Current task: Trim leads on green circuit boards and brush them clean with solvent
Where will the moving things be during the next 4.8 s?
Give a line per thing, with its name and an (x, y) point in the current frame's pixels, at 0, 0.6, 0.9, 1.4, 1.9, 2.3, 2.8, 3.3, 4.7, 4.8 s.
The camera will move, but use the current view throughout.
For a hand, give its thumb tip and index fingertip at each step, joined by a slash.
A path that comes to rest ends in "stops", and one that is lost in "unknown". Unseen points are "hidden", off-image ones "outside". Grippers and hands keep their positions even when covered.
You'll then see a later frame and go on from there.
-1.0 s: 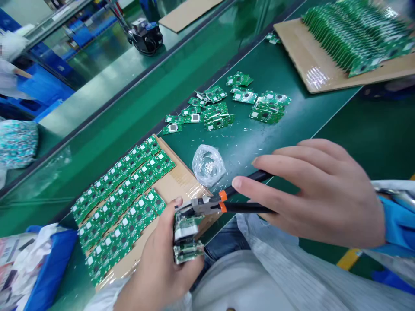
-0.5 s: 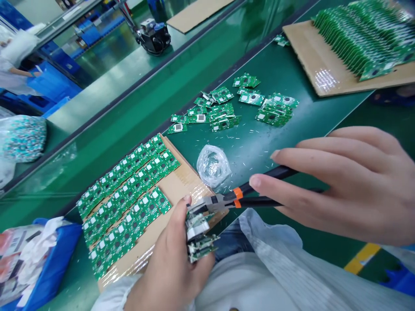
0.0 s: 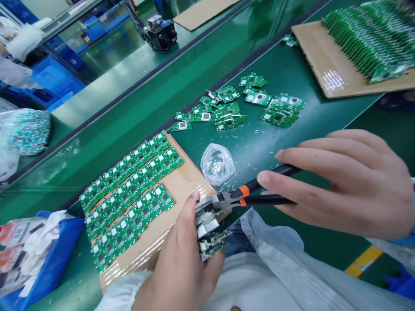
black cutting pliers with orange collars: (244, 196) (245, 193) (245, 193) (246, 191) (264, 168) (277, 152) (255, 150) stops
bunch of small green circuit boards: (211, 231) (213, 230) (215, 229) (218, 212) (211, 213) (194, 230) (162, 271) outside (121, 270) (122, 269)
small green circuit board: hidden hidden hidden hidden hidden hidden hidden outside (174, 189) (173, 190)
left hand: (211, 237)/(195, 192) (216, 240)/(198, 190) (222, 243)/(198, 193) (229, 233)/(224, 195) (224, 239)/(220, 222) (215, 263)/(199, 210) outside/(183, 258) outside/(156, 289) (127, 277)/(137, 260) (127, 276)/(137, 261)
right hand: (279, 184)/(246, 182) (276, 187)/(245, 181) (275, 189)/(252, 179) (273, 195)/(251, 177) unknown

